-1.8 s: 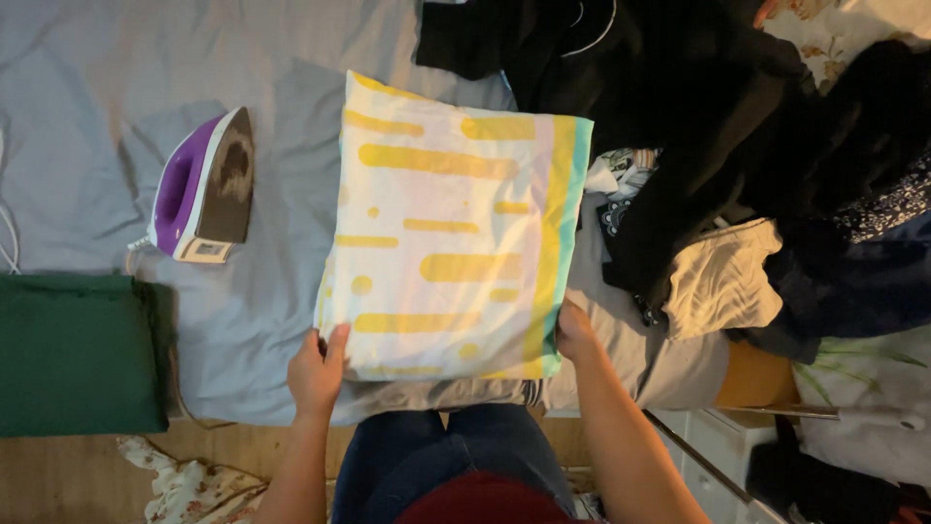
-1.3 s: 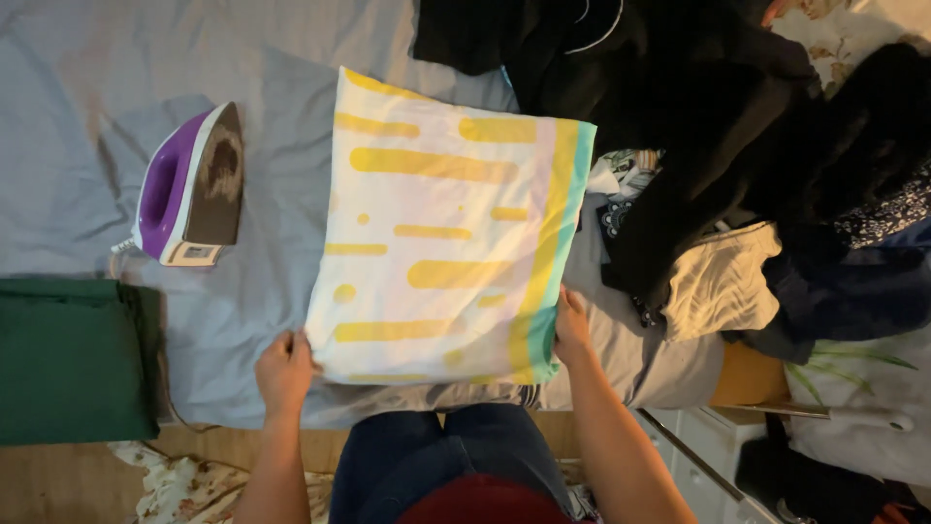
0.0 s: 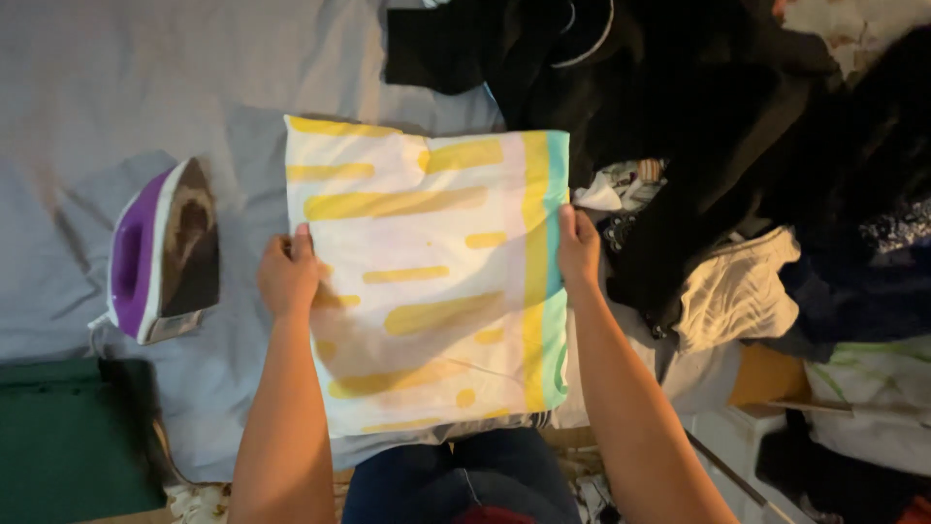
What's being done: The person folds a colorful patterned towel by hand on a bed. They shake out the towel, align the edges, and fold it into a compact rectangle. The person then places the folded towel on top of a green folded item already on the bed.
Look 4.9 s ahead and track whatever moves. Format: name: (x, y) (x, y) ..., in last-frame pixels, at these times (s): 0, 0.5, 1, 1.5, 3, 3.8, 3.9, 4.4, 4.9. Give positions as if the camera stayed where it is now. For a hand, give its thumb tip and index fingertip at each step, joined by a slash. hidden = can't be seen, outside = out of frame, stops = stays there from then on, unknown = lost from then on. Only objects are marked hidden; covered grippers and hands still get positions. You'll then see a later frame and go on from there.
white towel with yellow and teal stripes: (433, 277) (424, 261) (422, 262) (441, 207) (426, 415) (411, 372) (408, 367) (414, 369) (405, 378)
left hand: (297, 226)/(292, 239) (309, 240)/(312, 251) (333, 249)/(331, 243) (289, 286)/(296, 258) (328, 389)/(341, 376) (471, 305)/(486, 280) (465, 301)/(479, 274) (295, 478)/(307, 470) (418, 381)/(414, 345)
right hand: (566, 208)/(561, 227) (556, 200)/(554, 210) (541, 246)/(534, 246) (625, 302)/(610, 283) (515, 494)/(515, 501) (516, 485)/(489, 442) (517, 480)/(499, 437) (529, 494)/(499, 449) (532, 489)/(492, 445)

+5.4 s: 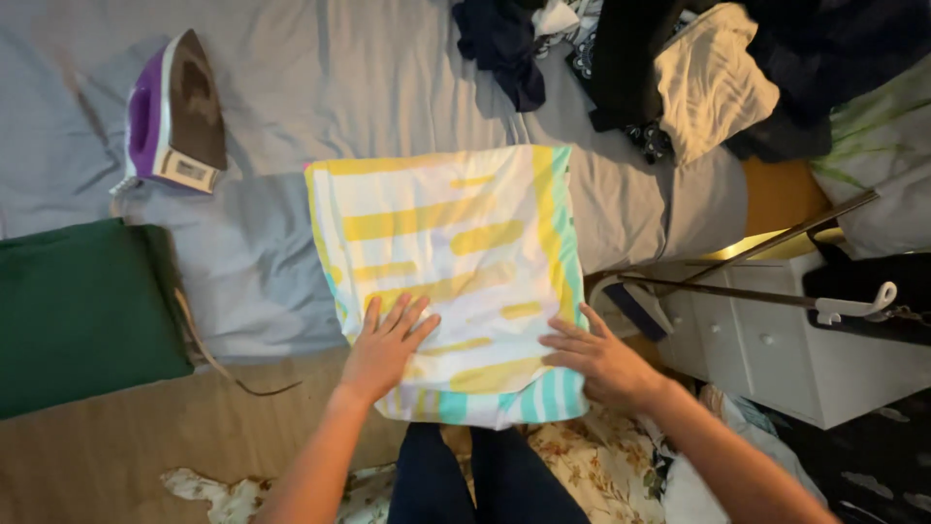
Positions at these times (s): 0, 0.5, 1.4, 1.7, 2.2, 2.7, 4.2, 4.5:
white towel with yellow and teal stripes: (448, 284) (459, 264) (447, 250) (445, 240) (441, 253) (440, 241) (442, 267) (446, 272)
left hand: (417, 344)/(435, 312) (386, 386)/(403, 346) (347, 267)/(348, 275) (368, 288)/(359, 284) (351, 273)/(349, 288) (343, 258)/(342, 278) (414, 243)/(397, 214) (349, 248)/(322, 231)
right hand: (595, 369)/(547, 358) (580, 237)/(567, 234) (570, 255)/(560, 253) (557, 236)/(549, 234) (561, 240)/(560, 245) (563, 243)/(566, 259) (515, 259)/(521, 229) (587, 264)/(596, 246)

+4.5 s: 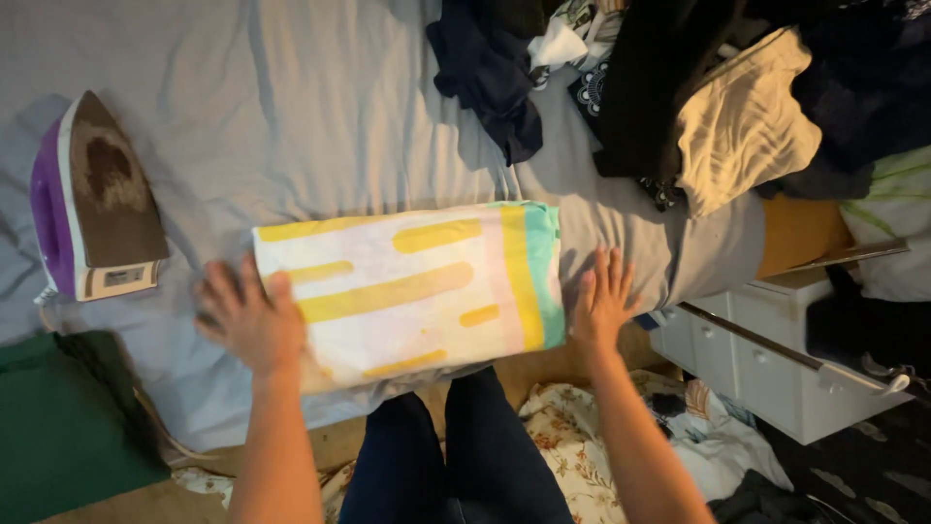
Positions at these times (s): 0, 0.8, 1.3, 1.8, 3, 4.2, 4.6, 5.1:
white towel with yellow and teal stripes: (412, 295) (394, 310) outside outside (365, 305) (380, 313) (365, 316) (366, 316)
left hand: (290, 276)/(255, 255) (231, 333)/(228, 310) outside outside (295, 283)/(239, 223) (251, 294)/(252, 285) (244, 309)/(237, 280) (253, 276)/(231, 251)
right hand: (579, 276)/(592, 251) (564, 304)/(555, 292) (225, 343)/(234, 323) (181, 355)/(193, 336) (505, 253)/(533, 221) (528, 264)/(528, 256) (523, 246)/(522, 256) (392, 306)/(406, 273)

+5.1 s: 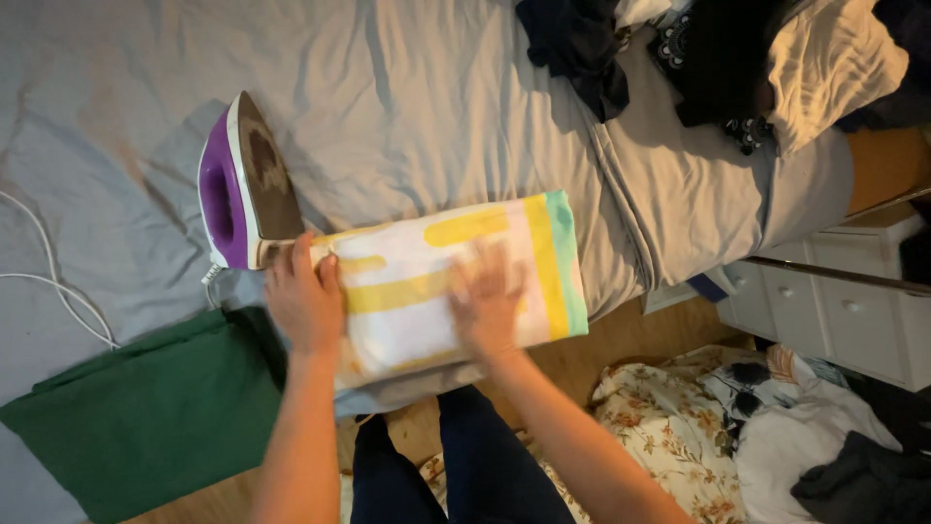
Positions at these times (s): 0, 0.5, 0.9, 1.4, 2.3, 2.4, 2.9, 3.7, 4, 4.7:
white towel with yellow and teal stripes: (444, 288) (436, 291) (437, 286) (440, 280) (471, 243) (471, 243) (471, 243) (471, 243) (475, 252) (416, 314)
folded dark green cloth: (148, 410) (148, 410) (148, 410) (148, 410) (216, 366) (200, 375) (351, 446) (496, 257) (481, 258) (418, 328)
left hand: (341, 261)/(321, 240) (409, 279)/(390, 246) (393, 289)/(372, 259) (350, 294)/(321, 263) (145, 395)/(139, 384) (124, 409)/(142, 390) (242, 459)/(236, 388) (422, 282)/(388, 277) (408, 290)/(338, 282) (319, 349)/(312, 311)
right hand: (460, 283)/(472, 251) (430, 279)/(432, 244) (490, 259)/(492, 224) (524, 248)/(533, 212) (307, 344)/(363, 311) (303, 346)/(355, 316) (495, 393)/(516, 329) (561, 272)/(589, 246) (552, 268)/(619, 226) (524, 331)/(519, 300)

